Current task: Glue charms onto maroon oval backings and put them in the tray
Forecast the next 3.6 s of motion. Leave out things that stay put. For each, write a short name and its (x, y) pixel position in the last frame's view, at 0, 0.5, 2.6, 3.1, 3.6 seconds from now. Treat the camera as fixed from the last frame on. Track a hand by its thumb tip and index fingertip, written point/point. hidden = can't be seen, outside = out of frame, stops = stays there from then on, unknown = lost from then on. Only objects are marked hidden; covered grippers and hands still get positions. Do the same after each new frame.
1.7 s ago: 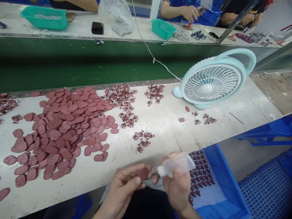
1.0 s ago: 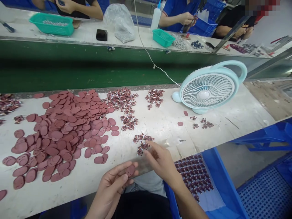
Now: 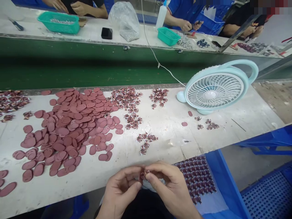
maroon oval backing: (142, 175) (144, 176) (197, 209) (199, 208) hidden
small maroon and white charm: (145, 174) (146, 175) (197, 208) (199, 207) hidden
left hand: (141, 179)/(141, 169) (143, 180)/(141, 186) unknown
right hand: (146, 175)/(143, 171) (145, 174)/(143, 173) (196, 206)/(198, 205) (197, 202)/(199, 204) (193, 151)/(171, 150)

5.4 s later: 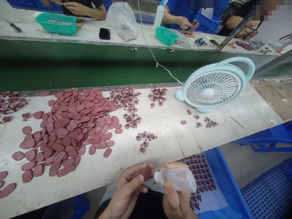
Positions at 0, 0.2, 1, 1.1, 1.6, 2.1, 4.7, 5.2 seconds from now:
clear plastic glue bottle: hidden (178, 173) (174, 140) stops
maroon oval backing: (146, 173) (146, 173) (131, 169) (129, 169) (129, 173) (138, 175) hidden (202, 205)
small maroon and white charm: hidden hidden hidden hidden (146, 158) (141, 173) hidden (203, 204)
left hand: (145, 175)/(146, 166) (144, 174)/(145, 165) (130, 171)/(130, 163) (128, 170)/(128, 162) (127, 174)/(128, 165) (136, 181)/(135, 173) unknown

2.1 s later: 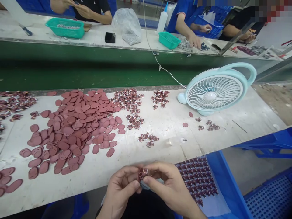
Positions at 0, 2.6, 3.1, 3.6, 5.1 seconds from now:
clear plastic glue bottle: (176, 142) (176, 142) (176, 142) (176, 142) (181, 175)
maroon oval backing: (141, 175) hidden (204, 210) hidden hidden
small maroon and white charm: (144, 173) hidden (204, 209) hidden hidden

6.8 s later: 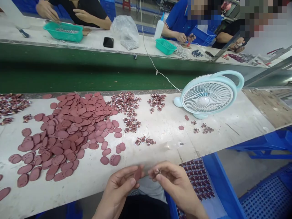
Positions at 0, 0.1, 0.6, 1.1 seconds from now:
maroon oval backing: (137, 174) (140, 176) (143, 178) (144, 175)
small maroon and white charm: (156, 172) (153, 177) (145, 177) (146, 173)
left hand: (137, 175)/(137, 167) (140, 178)/(140, 169) (141, 183)/(139, 185) (142, 180)/(142, 183)
right hand: (155, 173)/(151, 169) (152, 180)/(150, 175) (145, 181)/(142, 180) (147, 176)/(145, 175)

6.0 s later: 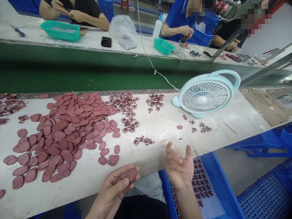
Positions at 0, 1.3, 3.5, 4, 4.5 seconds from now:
maroon oval backing: (132, 175) (132, 176) (210, 207) (206, 204) hidden
small maroon and white charm: hidden (147, 166) (210, 206) (206, 203) hidden
right hand: (183, 146)/(172, 145) (145, 169)/(142, 166) (207, 203)/(208, 203) (203, 199)/(204, 198) (196, 163)/(181, 163)

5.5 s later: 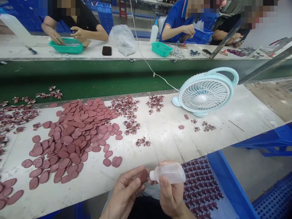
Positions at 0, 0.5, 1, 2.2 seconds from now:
maroon oval backing: (143, 176) (142, 176) (142, 176) (134, 176)
left hand: (142, 177)/(142, 167) (141, 175)/(142, 167) (141, 175)/(142, 167) (134, 176)/(136, 168)

